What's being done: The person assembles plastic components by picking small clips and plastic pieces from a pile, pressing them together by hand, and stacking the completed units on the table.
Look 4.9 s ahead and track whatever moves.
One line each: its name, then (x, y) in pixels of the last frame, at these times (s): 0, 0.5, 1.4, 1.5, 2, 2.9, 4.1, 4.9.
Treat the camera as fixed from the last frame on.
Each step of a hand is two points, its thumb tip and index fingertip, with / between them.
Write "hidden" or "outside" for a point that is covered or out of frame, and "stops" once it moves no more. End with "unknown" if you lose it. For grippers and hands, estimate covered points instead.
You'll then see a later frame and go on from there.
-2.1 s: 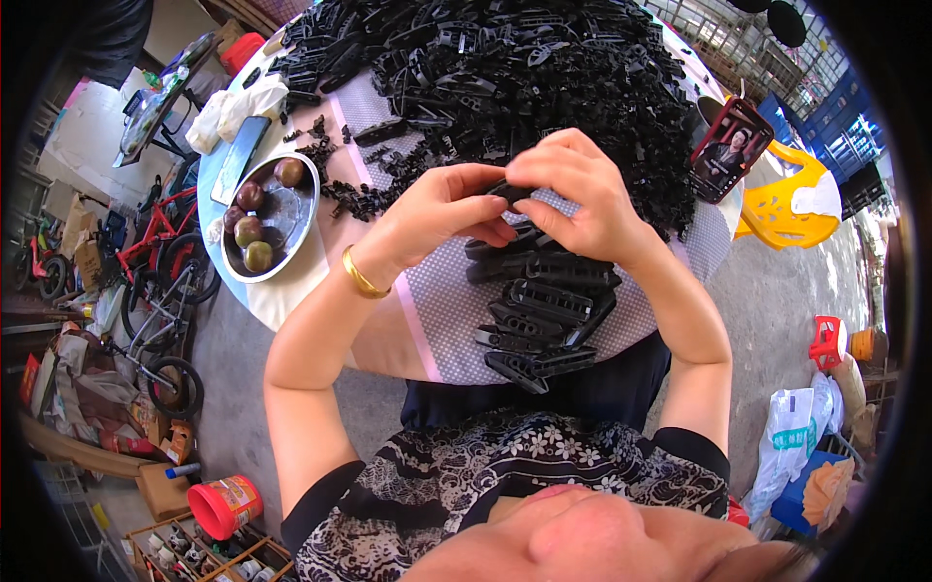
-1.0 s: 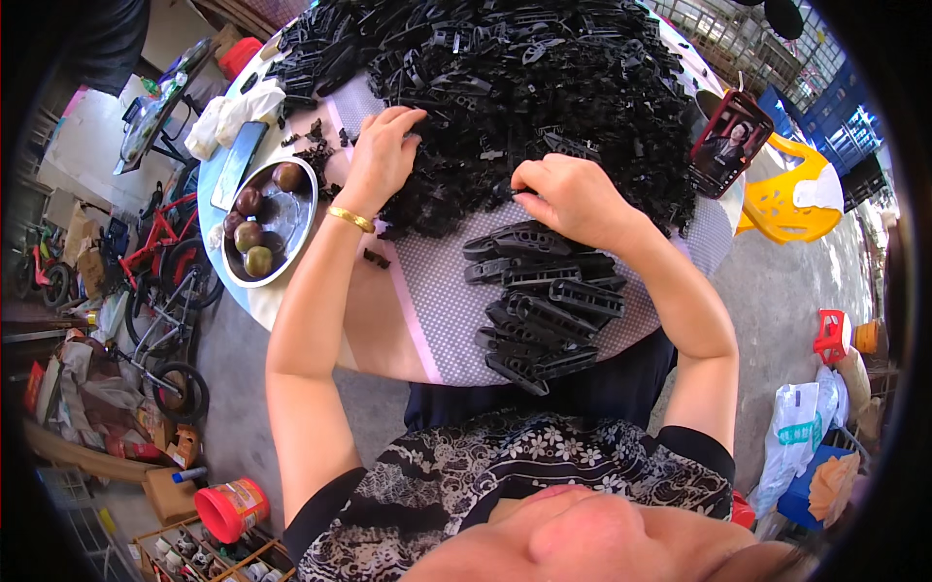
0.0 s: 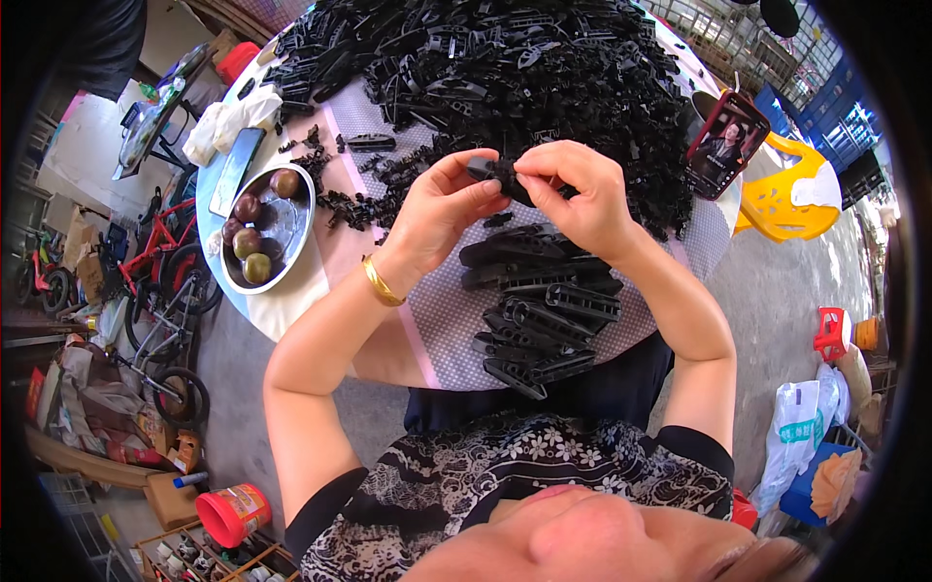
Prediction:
long black plastic shell: (498, 176) (494, 174) (549, 276) (558, 294) (558, 294) (558, 294) (558, 294) hidden
long black plastic shell: (370, 143) (370, 143) (370, 143) (370, 143) (391, 142) (484, 173) (488, 205) (526, 225)
left hand: (492, 182)/(494, 155) (487, 181)/(481, 142) (546, 320)/(580, 294) (538, 315)/(571, 265) (369, 147)/(378, 134) (488, 181)/(492, 154) (485, 174)/(504, 191) (510, 251)/(532, 206)
right hand: (528, 178)/(525, 165) (512, 200)/(507, 157) (571, 138)/(569, 124) (576, 155)/(579, 140) (568, 180)/(564, 172) (548, 156)/(546, 145) (530, 198)/(516, 190) (559, 143)/(546, 130)

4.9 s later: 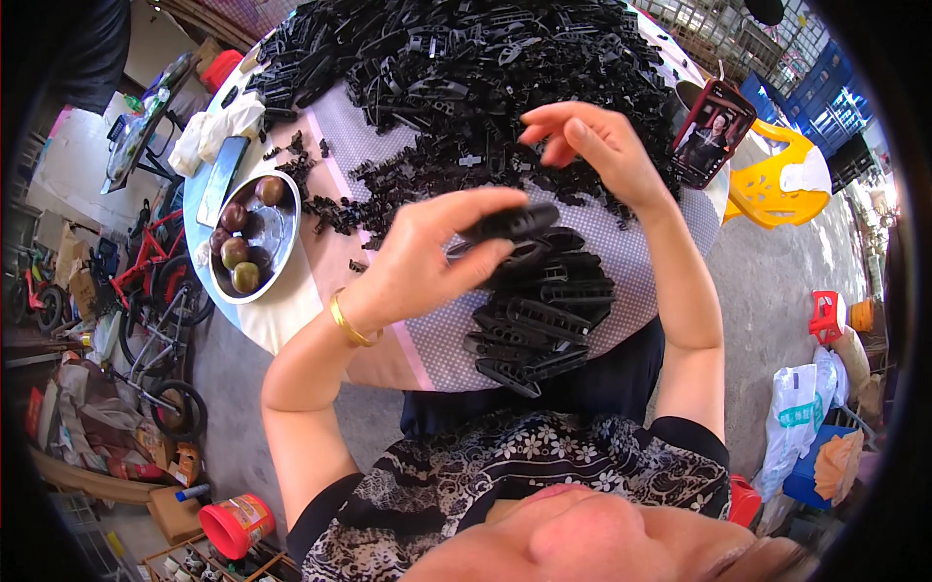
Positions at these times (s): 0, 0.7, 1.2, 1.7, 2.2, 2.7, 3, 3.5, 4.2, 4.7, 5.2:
long black plastic shell: (510, 223) (542, 285) (542, 285) (542, 285) (542, 285) (542, 285) (542, 285) (542, 285) hidden hidden hidden
long black plastic shell: hidden (480, 154) (494, 190) (481, 173) (486, 189) (477, 181) (479, 178) (480, 192) (510, 233) (531, 227) hidden
stack of assembled black plastic units: (536, 306) (536, 306) (536, 306) (536, 306) (536, 306) (536, 306) (536, 306) (536, 306) (563, 354) hidden hidden
small black plastic clip: hidden hidden hidden (521, 132) (489, 172) (488, 170) hidden hidden hidden hidden hidden
left hand: (496, 249)/(515, 203) (473, 171)/(478, 146) (483, 198)/(494, 160) (476, 176)/(477, 151) (486, 202)/(484, 167) (480, 190)/(482, 165) (477, 185)/(477, 159) (478, 211)/(478, 177) (516, 401)/(580, 315) (527, 294)/(551, 256) (538, 391)/(572, 380)
right hand: (540, 139)/(527, 126) (506, 167)/(502, 143) (500, 171)/(487, 168) (529, 136)/(517, 118) (506, 172)/(503, 160) (508, 183)/(502, 171) (504, 189)/(499, 169) (518, 205)/(502, 179) (584, 405)/(575, 326) (601, 407)/(612, 391) (568, 260)/(566, 229)

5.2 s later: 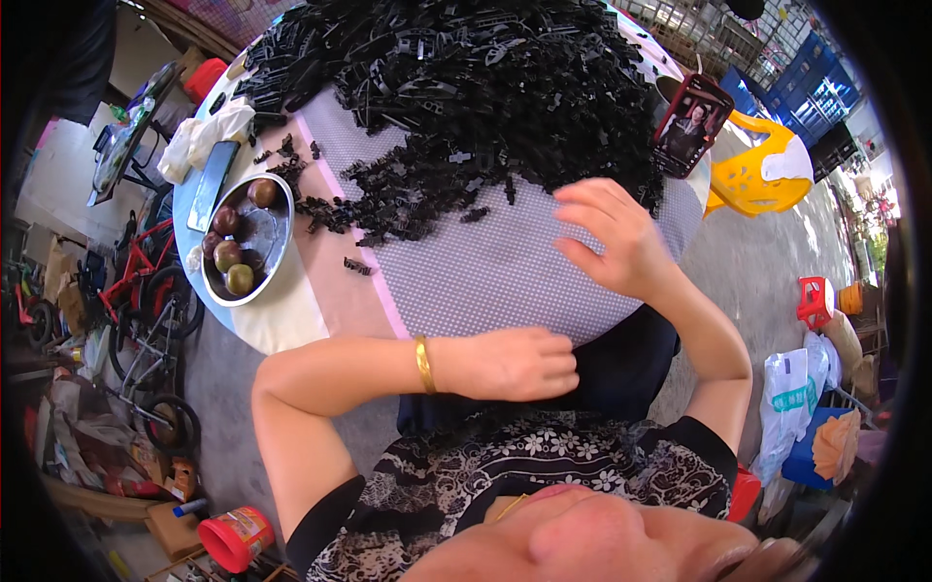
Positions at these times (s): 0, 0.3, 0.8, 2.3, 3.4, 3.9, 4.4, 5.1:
long black plastic shell: hidden hidden hidden hidden (437, 108) (530, 295) (487, 209) (464, 196)
left hand: (537, 381)/(569, 368) (534, 405)/(558, 391) (540, 315)/(557, 294) (442, 80)/(441, 72) (419, 135)/(414, 110) (507, 292)/(531, 276) (476, 216)/(482, 200) (453, 207)/(453, 186)
right hand: (559, 251)/(556, 221) (385, 267)/(356, 231) (488, 158)/(472, 145) (509, 128)/(492, 100) (503, 131)/(509, 112) (505, 153)/(505, 139) (507, 164)/(485, 147) (526, 215)/(512, 203)

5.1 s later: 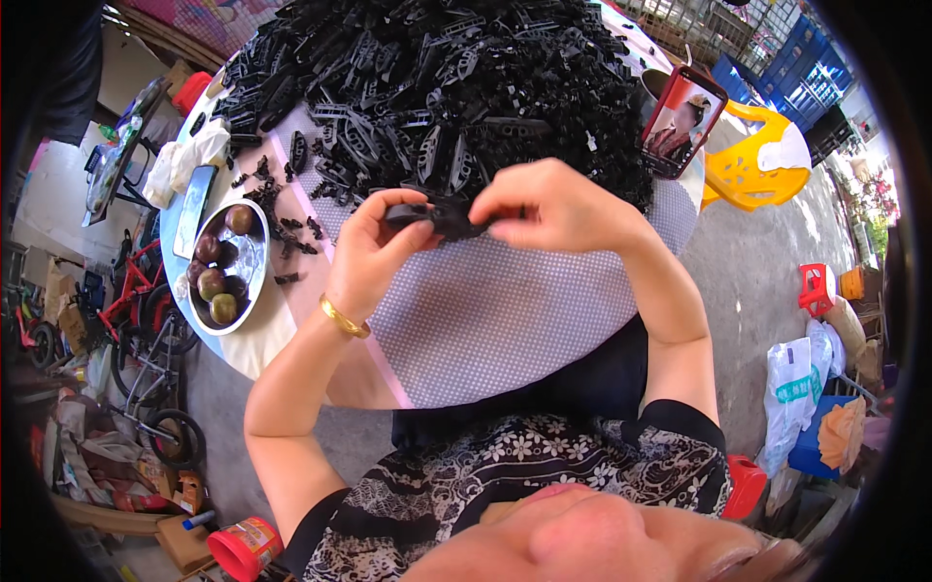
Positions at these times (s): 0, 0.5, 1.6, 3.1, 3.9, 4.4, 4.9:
long black plastic shell: (434, 217) (444, 224) (441, 228) (478, 322) stops
long black plastic shell: hidden hidden hidden (434, 237) (437, 223) (426, 211) (435, 250)
left hand: (427, 226)/(426, 203) (443, 234)/(439, 208) (441, 244)/(437, 207) (441, 248)/(435, 222) (454, 238)/(446, 210) (417, 203)/(438, 187) (427, 215)/(455, 227)
right hand: (502, 232)/(487, 219) (468, 204)/(455, 189) (460, 247)/(455, 222) (470, 217)/(470, 202) (463, 219)/(458, 209) (471, 202)/(464, 193) (480, 239)/(453, 235)

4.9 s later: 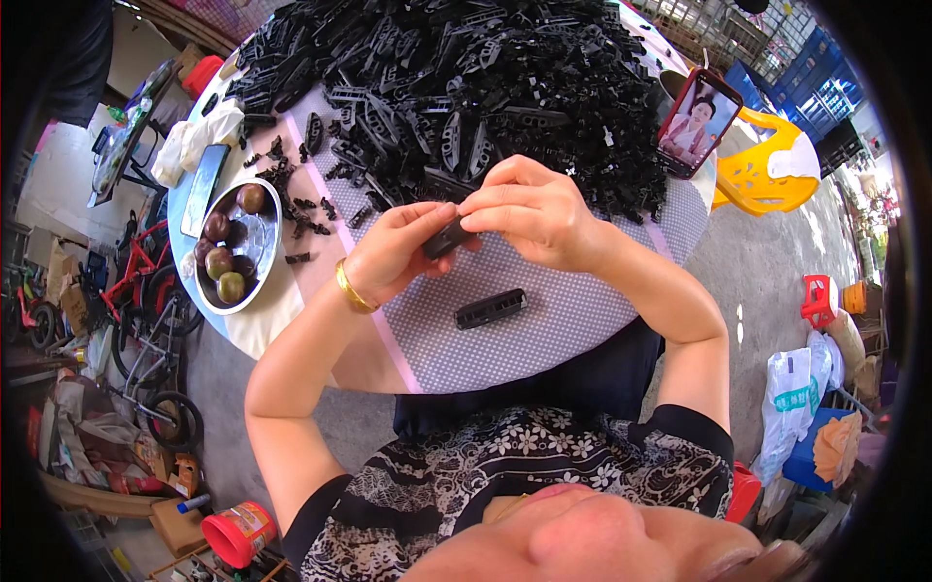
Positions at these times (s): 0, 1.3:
long black plastic shell: (450, 236) (489, 283)
left hand: (444, 201)/(470, 214) (486, 294)/(504, 259)
right hand: (496, 226)/(470, 220) (512, 152)/(510, 149)

